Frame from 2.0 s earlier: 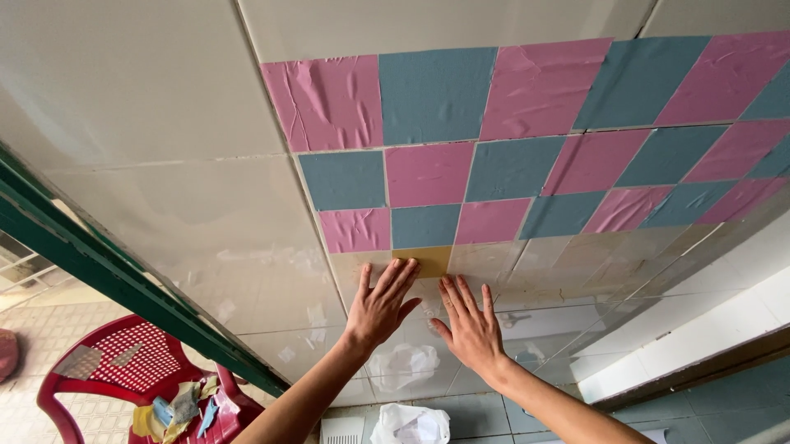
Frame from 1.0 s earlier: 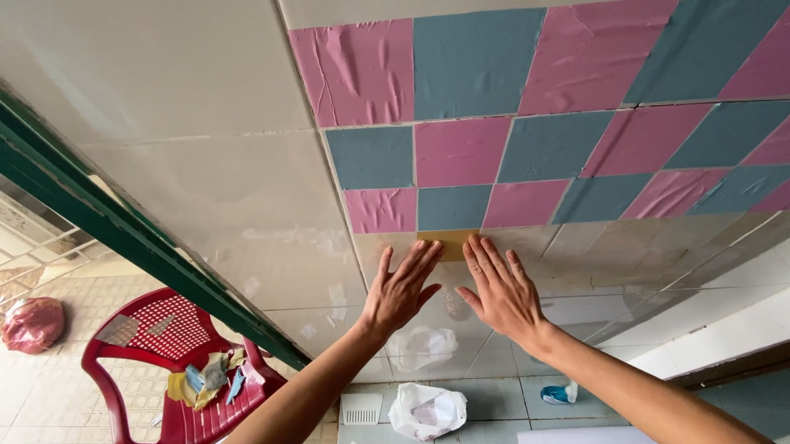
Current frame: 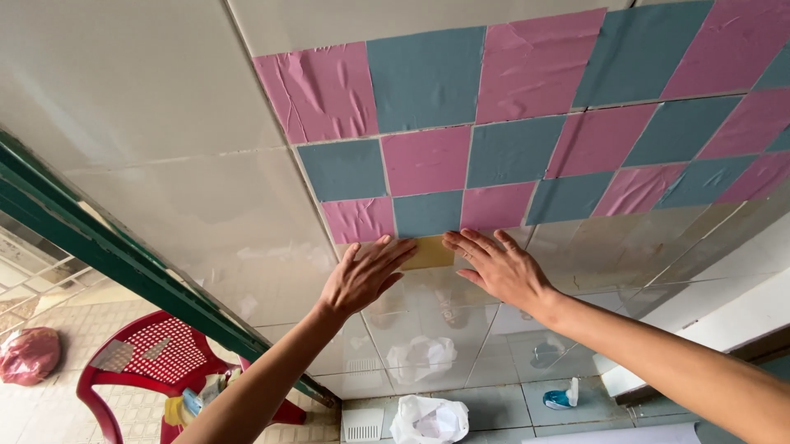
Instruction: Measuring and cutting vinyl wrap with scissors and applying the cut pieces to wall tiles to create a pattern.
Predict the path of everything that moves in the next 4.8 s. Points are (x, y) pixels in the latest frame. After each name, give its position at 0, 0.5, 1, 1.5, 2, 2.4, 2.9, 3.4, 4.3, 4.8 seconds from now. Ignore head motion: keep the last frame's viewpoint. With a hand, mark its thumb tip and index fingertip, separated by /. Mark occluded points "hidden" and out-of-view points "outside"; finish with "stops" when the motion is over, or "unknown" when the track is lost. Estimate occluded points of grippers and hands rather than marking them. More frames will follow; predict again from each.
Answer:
left hand: (402, 267)/(414, 245) (405, 279)/(415, 253) (413, 258)/(425, 230) (411, 275)/(426, 252) (397, 290)/(415, 268) (395, 288)/(418, 265) (364, 374)/(372, 351) outside unknown
right hand: (458, 269)/(444, 234) (439, 289)/(428, 255) (438, 295)/(431, 260) (438, 298)/(431, 263) (452, 298)/(436, 266) (466, 304)/(451, 266) (485, 432)/(493, 410) outside outside outside

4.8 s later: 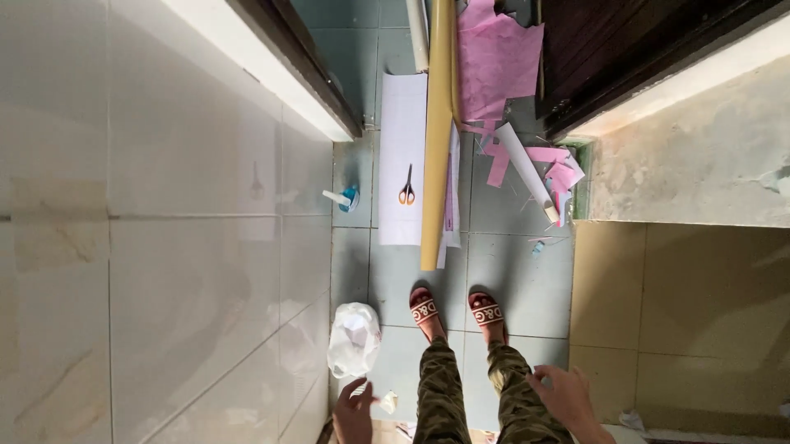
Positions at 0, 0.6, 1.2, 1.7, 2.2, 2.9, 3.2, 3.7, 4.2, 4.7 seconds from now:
yellow vinyl roll: (439, 130) (439, 130) (439, 130) (417, 183) (407, 213) (392, 254) stops
orange-handled scissors: (407, 186) (407, 186) (407, 186) (407, 186) (407, 186) (379, 174) (378, 176) (373, 204) stops
left hand: (371, 392)/(361, 382) (363, 344)/(370, 346) (388, 321)/(376, 319) (404, 287)/(394, 284) (391, 309)/(374, 308) (410, 294)/(405, 295) (419, 273)/(412, 272) (413, 268)/(407, 267) stops
right hand: (531, 383)/(541, 386) (502, 312)/(509, 306) (433, 252)/(424, 243) (413, 223)/(396, 224) (384, 204)/(390, 201) (375, 192)/(377, 183) (378, 196)/(378, 184) (385, 206)/(379, 200) (389, 204)/(388, 203) (386, 206)/(388, 204)

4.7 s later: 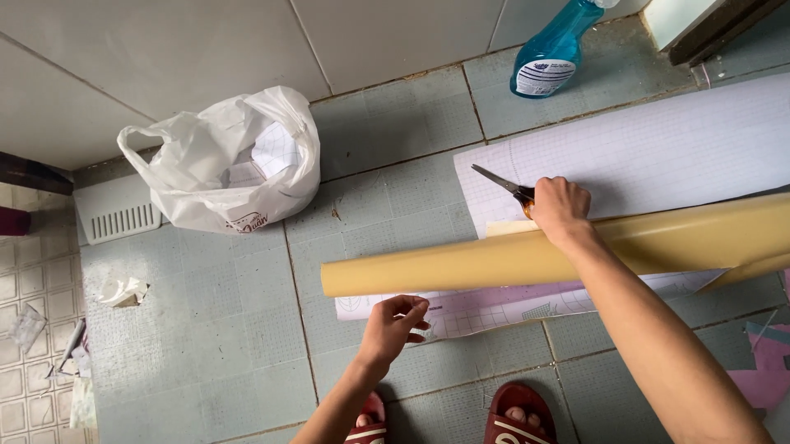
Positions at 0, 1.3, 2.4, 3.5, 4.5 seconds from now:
yellow vinyl roll: (574, 255) (574, 255) (542, 252) (518, 270) (500, 278)
orange-handled scissors: (520, 192) (602, 359) (597, 385) (504, 351) (495, 367)
pink plastic ruler: (506, 296) (550, 325) (530, 345) (482, 352) (488, 364)
left hand: (424, 309)/(428, 312) (413, 343)/(440, 368) (430, 365)/(429, 366) (398, 369)/(418, 369) (400, 367)/(411, 366)
right hand: (535, 206)/(543, 210) (616, 362)/(589, 320) (568, 396)/(580, 403) (533, 355)/(532, 343) (508, 365)/(497, 349)

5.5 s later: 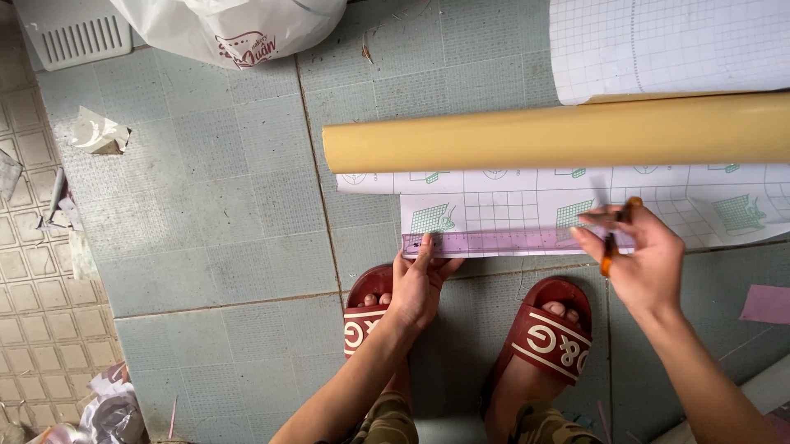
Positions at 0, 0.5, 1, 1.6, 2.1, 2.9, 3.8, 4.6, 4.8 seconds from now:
yellow vinyl roll: (568, 146) (564, 140) (561, 142) (562, 142) (575, 147) (673, 145) (690, 140) (710, 137) (685, 135)
orange-handled scissors: (612, 222) (519, 338) (490, 320) (484, 319) (490, 326) (518, 319) (449, 316) (465, 311) (471, 308)
pink plastic ruler: (518, 242) (522, 236) (521, 236) (518, 236) (525, 240) (507, 205) (511, 200) (522, 209) (520, 211)
left hand: (423, 241)/(424, 245) (423, 236)/(428, 236) (423, 235)/(429, 235) (422, 235)/(429, 235) (426, 237)/(429, 239) (421, 175)/(426, 174) (424, 178)/(422, 180) (430, 185)/(435, 186) (429, 189)/(433, 189)
right hand: (577, 240)/(588, 227) (508, 346)/(516, 400) (477, 327)/(490, 391) (474, 331)/(491, 393) (478, 336)/(500, 399) (500, 315)/(501, 370) (426, 314)/(422, 370) (449, 308)/(440, 374) (456, 309)/(451, 371)

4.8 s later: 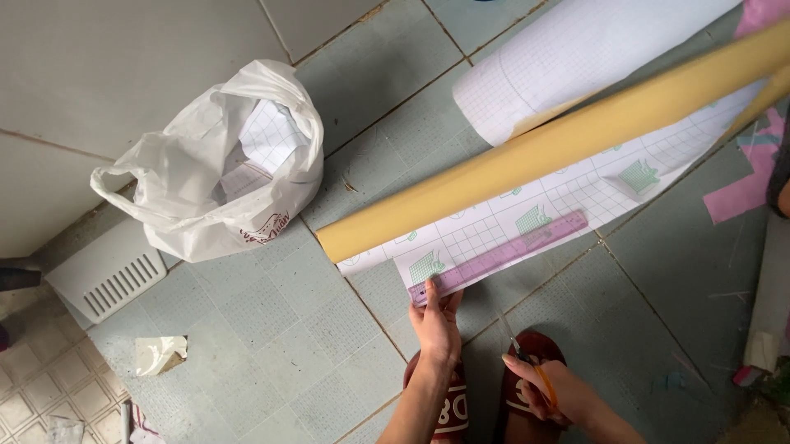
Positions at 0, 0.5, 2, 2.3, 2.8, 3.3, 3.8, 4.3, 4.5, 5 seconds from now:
yellow vinyl roll: (555, 148) (531, 158) (524, 173) stops
orange-handled scissors: (518, 350) (544, 353) (513, 346) (513, 345) (512, 344) (513, 345) (512, 345) (512, 344) (511, 344) (568, 343)
right hand: (508, 359)/(541, 413) (527, 365)/(570, 413) (503, 359)/(551, 406) (505, 360)/(551, 405) (504, 360)/(549, 404) (505, 362)/(549, 405) (504, 362)/(547, 405) (504, 364)/(543, 403) (504, 365)/(540, 402) (554, 351)/(572, 377)

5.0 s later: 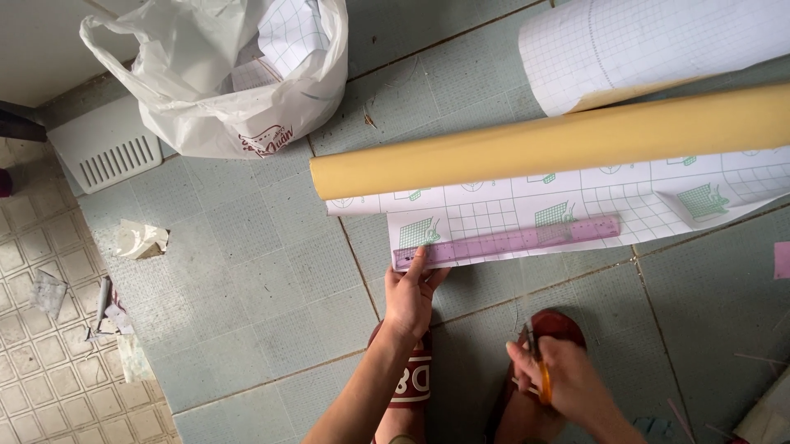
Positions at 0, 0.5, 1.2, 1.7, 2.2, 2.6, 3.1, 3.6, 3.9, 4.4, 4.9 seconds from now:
yellow vinyl roll: (555, 148) (566, 153) (585, 147) (634, 134) (620, 159) (602, 148) (555, 158) (530, 176) (524, 180) (510, 179) (507, 180)
orange-handled scissors: (532, 343) (500, 242) (596, 231) outside outside (754, 219) (743, 272) (488, 360) (470, 332) (462, 326) (462, 326)
pink plastic ruler: (506, 242) (497, 234) (512, 247) (703, 23) (569, 54) stops
left hand: (419, 252)/(427, 248) (428, 253)/(420, 258) (412, 238)/(418, 244) (413, 244)/(412, 231) (424, 266)/(405, 254) (423, 273)/(410, 246) (432, 283)/(416, 255) (432, 287)/(415, 257) (430, 290)/(416, 271) stops
right hand: (516, 345)/(523, 375) (526, 234)/(522, 221) (588, 248)/(583, 234) (698, 27)/outside (775, 66)/outside (697, 218)/(773, 224) (738, 243)/(728, 262) (471, 365)/(493, 425) (457, 335)/(479, 399) (451, 330)/(476, 394) (450, 329)/(474, 388)

